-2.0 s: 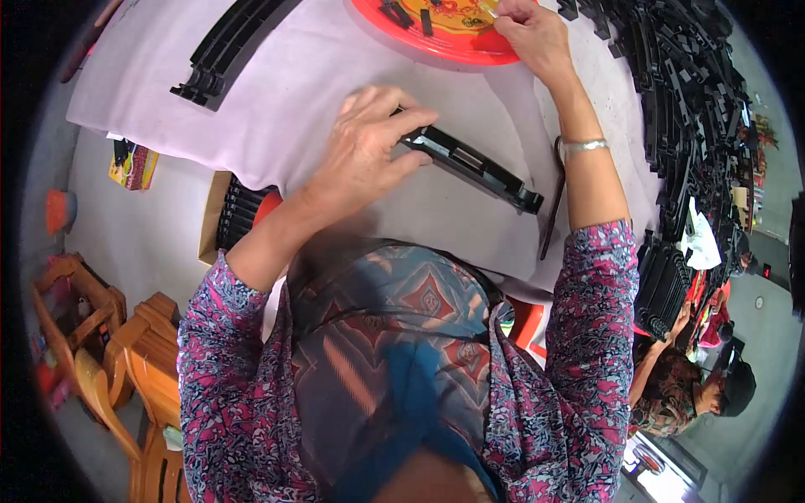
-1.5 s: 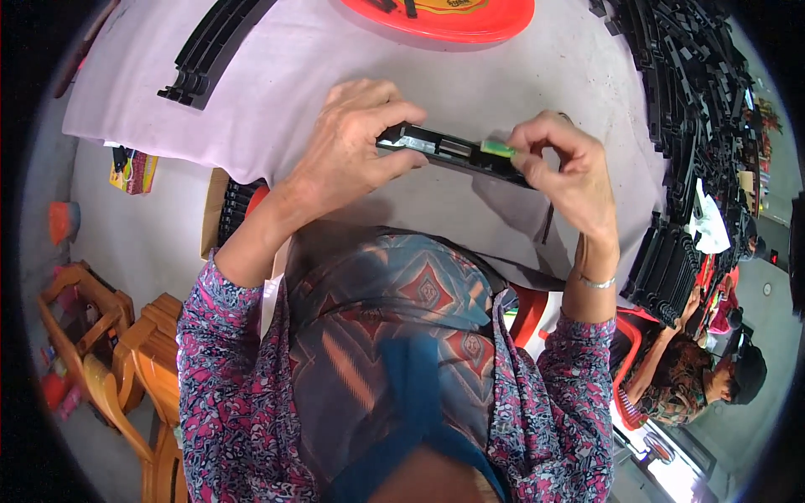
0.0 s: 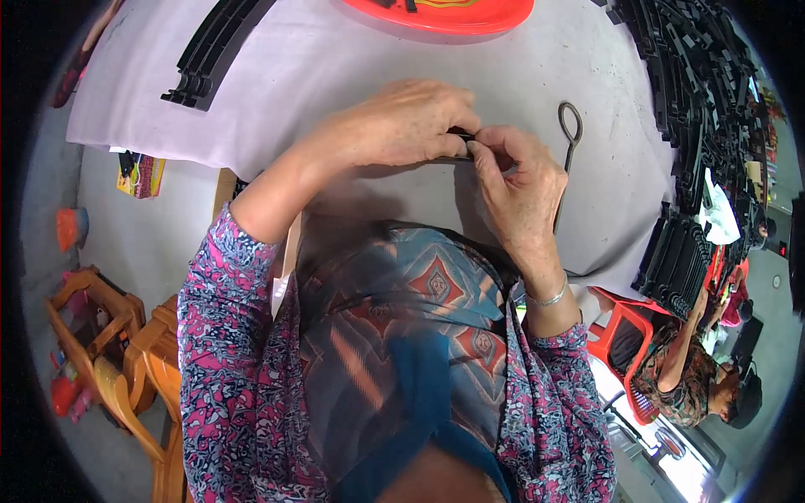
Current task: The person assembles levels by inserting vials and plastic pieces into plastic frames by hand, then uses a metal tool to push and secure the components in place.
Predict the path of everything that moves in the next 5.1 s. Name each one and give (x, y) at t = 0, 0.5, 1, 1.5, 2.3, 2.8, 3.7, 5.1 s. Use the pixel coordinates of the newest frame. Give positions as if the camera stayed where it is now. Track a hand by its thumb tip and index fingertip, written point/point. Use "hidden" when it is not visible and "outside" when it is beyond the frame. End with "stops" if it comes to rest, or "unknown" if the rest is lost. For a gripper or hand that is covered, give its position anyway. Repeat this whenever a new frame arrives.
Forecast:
left hand: (463, 146)/(467, 132) (450, 145)/(458, 130) (431, 141)/(446, 125) (436, 147)/(456, 131) (445, 148)/(468, 126) (448, 145)/(453, 130) (410, 166)/(420, 128) (362, 107)/(374, 76)
right hand: (479, 146)/(483, 145) (486, 157)/(490, 146) (479, 173)/(481, 145) (474, 172)/(481, 154) (468, 170)/(475, 150) (476, 168)/(479, 151) (460, 168)/(459, 153) (547, 89)/(545, 84)

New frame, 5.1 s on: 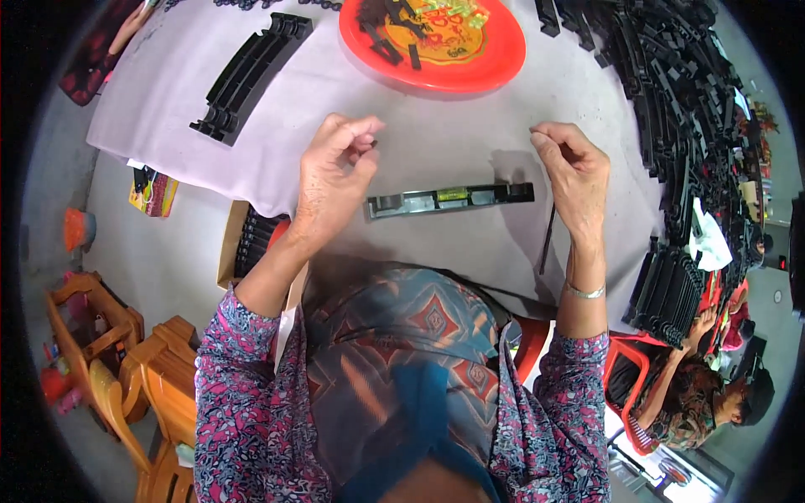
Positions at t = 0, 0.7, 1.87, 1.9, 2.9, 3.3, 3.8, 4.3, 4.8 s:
small black plastic cover piece: hidden (418, 49) hidden hidden (463, 164) (502, 166) (465, 187) (457, 187) (458, 188)
left hand: (373, 152)/(384, 125) (382, 150)/(389, 120) (392, 139)/(394, 118) (390, 133)/(393, 114) (442, 183)/(449, 158) (433, 189)/(438, 139) (429, 213)/(436, 165) (435, 207)/(441, 170) (434, 206)/(441, 169)
right hand: (538, 136)/(536, 131) (420, 61)/(423, 41) (436, 75)/(434, 65) (432, 80)/(430, 70) (479, 167)/(481, 162) (519, 168)/(517, 175) (487, 184)/(485, 193) (477, 182)/(477, 192) (480, 180)/(486, 193)

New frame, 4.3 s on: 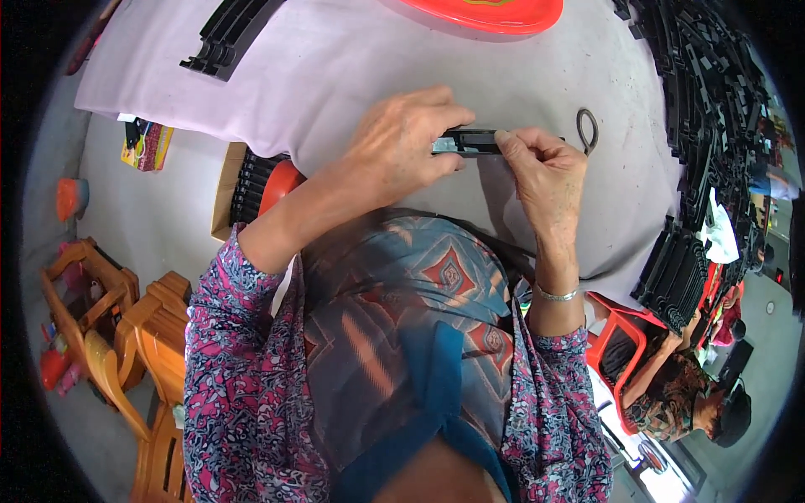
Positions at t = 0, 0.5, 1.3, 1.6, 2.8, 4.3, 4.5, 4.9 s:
black plastic level frame: (472, 145) (473, 144) (489, 140) (486, 140) (488, 140) (471, 141) (475, 142) (486, 144)
left hand: (454, 156)/(463, 116) (454, 155)/(463, 116) (473, 133)/(470, 124) (475, 133)/(470, 123) (478, 134)/(465, 120) (439, 134)/(453, 124) (442, 136)/(455, 126) (472, 154)/(481, 128)
right hand: (501, 134)/(499, 144) (504, 132)/(508, 146) (507, 136)/(509, 148) (503, 143)/(506, 143) (495, 167)/(496, 146) (476, 166)/(473, 148) (486, 164)/(486, 146) (569, 156)/(591, 143)

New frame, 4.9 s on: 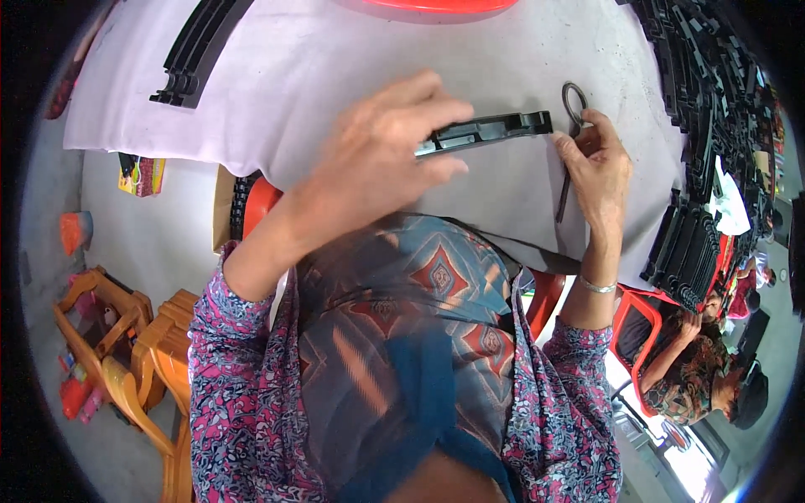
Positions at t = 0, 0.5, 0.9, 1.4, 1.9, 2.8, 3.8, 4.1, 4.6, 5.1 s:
metal rod tool with loop handle: (570, 151) (581, 149) (578, 156) (655, 155) (603, 106) (596, 111) (596, 114) (591, 113) (581, 118) (580, 119)
left hand: (446, 147)/(452, 118) (443, 152)/(460, 137) (445, 152)/(461, 138) (442, 149)/(457, 137) stops
right hand: (559, 135)/(582, 119) (579, 148)/(591, 128) (573, 155)/(583, 141) (660, 137)/(626, 101) (626, 54)/(587, 101) (620, 67)/(592, 112) (626, 74)/(595, 115) (626, 75)/(593, 114) (614, 80)/(579, 112) (614, 83)/(585, 113)

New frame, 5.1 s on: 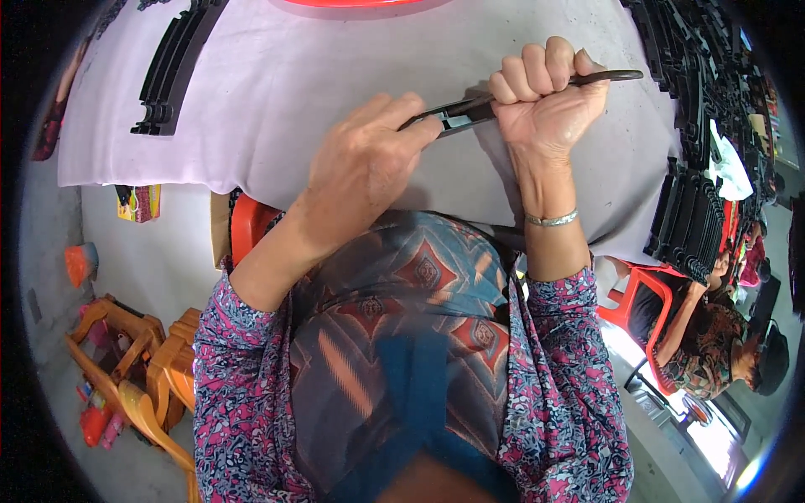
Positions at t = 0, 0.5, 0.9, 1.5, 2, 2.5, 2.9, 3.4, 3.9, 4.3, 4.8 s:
black plastic level frame: (435, 119) (435, 119) (434, 120) (432, 121) (425, 114) (401, 118) (399, 113) (403, 111) (437, 137) (456, 136) (432, 124)
metal rod tool with loop handle: (546, 88) (546, 88) (546, 87) (535, 84) (535, 71) (509, 73) (500, 67) (503, 56) (546, 103) (517, 177) (482, 216)
left hand: (416, 142)/(427, 128) (414, 140)/(427, 132) (414, 140)/(427, 132) (413, 143)/(426, 127) (409, 135)/(422, 123) (388, 134)/(405, 115) (379, 127)/(398, 106) (384, 130)/(403, 109) (408, 144)/(430, 132) (432, 122)/(456, 109) (431, 149)/(431, 90)
right hand: (588, 51)/(561, 86) (588, 50)/(561, 86) (586, 50)/(561, 85) (570, 47)/(553, 82) (577, 37)/(543, 72) (549, 37)/(510, 70) (531, 30)/(504, 63) (537, 19)/(505, 51) (516, 78)/(508, 118) (484, 153)/(482, 184) (462, 174)/(432, 215)

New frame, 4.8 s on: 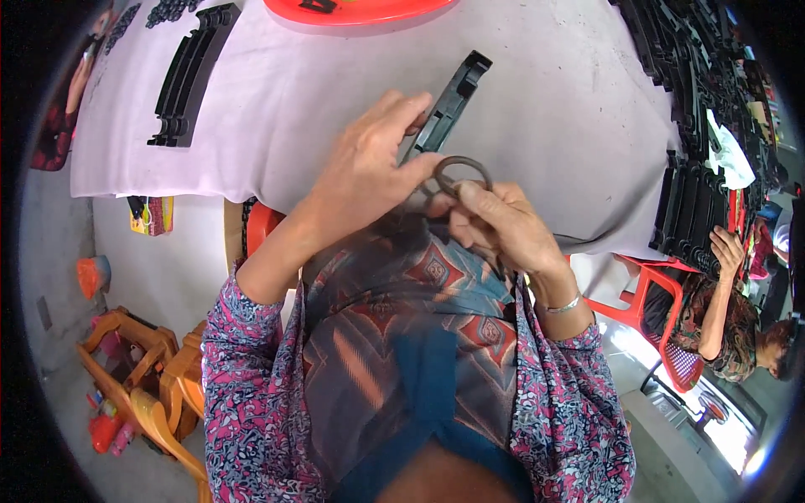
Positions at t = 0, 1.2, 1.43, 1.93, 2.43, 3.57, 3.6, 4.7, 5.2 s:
black plastic level frame: (431, 133) (426, 151) (427, 151) (427, 152) (429, 151) (426, 151) (426, 150) (430, 151) (438, 155)
metal rod tool with loop handle: (484, 220) (556, 118) (548, 116) (541, 117) (535, 116) (537, 123) (536, 122) (542, 114) (541, 116)
left hand: (432, 158)/(429, 101) (417, 180)/(422, 160) (417, 179)/(423, 161) (417, 177)/(429, 158) (415, 176)/(430, 160) (409, 180)/(435, 155) (408, 179)/(435, 154) (416, 181)/(431, 162) (423, 187)/(434, 160)
right hand: (462, 180)/(436, 221) (630, 85)/(580, 106) (616, 80)/(568, 104) (604, 81)/(566, 101) (591, 73)/(559, 100) (594, 79)/(545, 118) (594, 78)/(543, 116) (596, 72)/(552, 114) (587, 70)/(553, 112)

